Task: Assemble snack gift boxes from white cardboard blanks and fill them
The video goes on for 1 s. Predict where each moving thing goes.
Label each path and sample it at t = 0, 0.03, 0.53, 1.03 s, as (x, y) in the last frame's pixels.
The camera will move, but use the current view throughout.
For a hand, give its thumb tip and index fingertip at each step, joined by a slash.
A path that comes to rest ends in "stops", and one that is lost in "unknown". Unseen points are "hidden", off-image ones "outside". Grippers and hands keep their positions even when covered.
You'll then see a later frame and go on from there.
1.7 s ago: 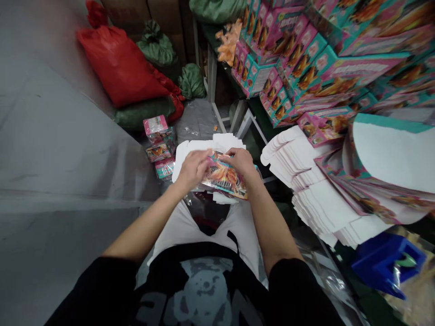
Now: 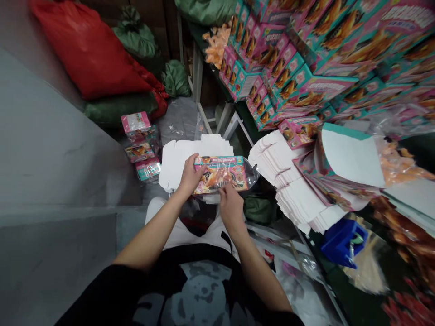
stack of pink and teal snack boxes: (221, 175) (221, 173) (215, 159) (219, 162)
left hand: (202, 164)/(198, 154) (201, 163)/(196, 153) (198, 154)/(193, 144) (207, 150)/(204, 140)
right hand: (222, 189)/(219, 193) (225, 190)/(223, 194) (244, 200)/(243, 196) (243, 199)/(240, 197)

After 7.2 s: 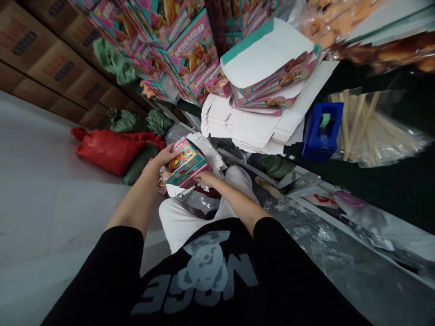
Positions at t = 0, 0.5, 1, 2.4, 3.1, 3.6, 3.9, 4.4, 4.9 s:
stack of pink and teal snack boxes: (184, 164) (184, 164) (182, 164) (174, 168) (171, 167) (171, 165) (176, 164) stops
left hand: (183, 152)/(177, 145) (181, 153)/(176, 143) (176, 158)/(173, 148) (159, 163)/(166, 165) unknown
right hand: (196, 181)/(193, 181) (202, 178)/(203, 175) unknown

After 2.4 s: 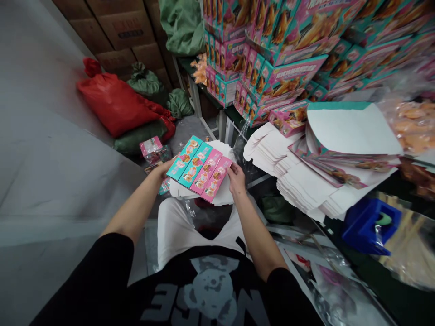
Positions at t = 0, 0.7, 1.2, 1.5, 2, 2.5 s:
stack of pink and teal snack boxes: (200, 168) (201, 169) (207, 169) (208, 168) stops
right hand: (227, 164)/(230, 161) (227, 172)/(231, 164) (231, 174)/(235, 166) stops

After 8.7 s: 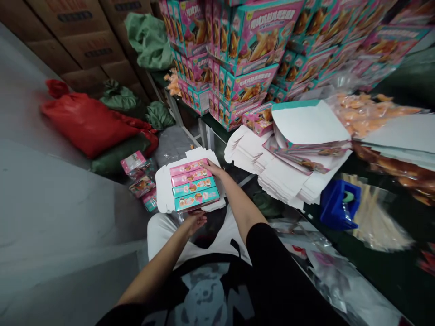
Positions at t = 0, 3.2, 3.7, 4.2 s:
right hand: (200, 162)/(201, 159) outside outside outside

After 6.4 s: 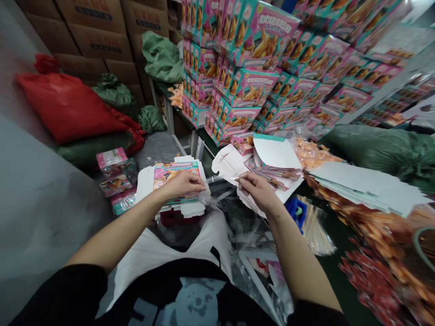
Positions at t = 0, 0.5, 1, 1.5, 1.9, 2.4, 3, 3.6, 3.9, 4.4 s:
flat clear plastic bag: (223, 196) (224, 190) (227, 176) (226, 162) (206, 146) (182, 149) (183, 154) (187, 151) (185, 153) (185, 155)
left hand: (206, 189)/(202, 192) (205, 182)/(202, 184) (206, 174)/(200, 181) (201, 157)/(199, 162) (205, 141)/(202, 152) (188, 144)/(189, 152) (190, 154)/(195, 155) (190, 155)/(191, 160) (188, 152)/(190, 160) (187, 153)/(189, 158)
right hand: (237, 179)/(236, 182) (238, 174)/(236, 175) (247, 170)/(246, 171) (249, 160)/(247, 161) (212, 149)/(207, 138) (198, 151)/(199, 146) (192, 149)/(195, 153) (200, 142)/(196, 146) (193, 156)/(190, 155) (193, 157)/(192, 161)

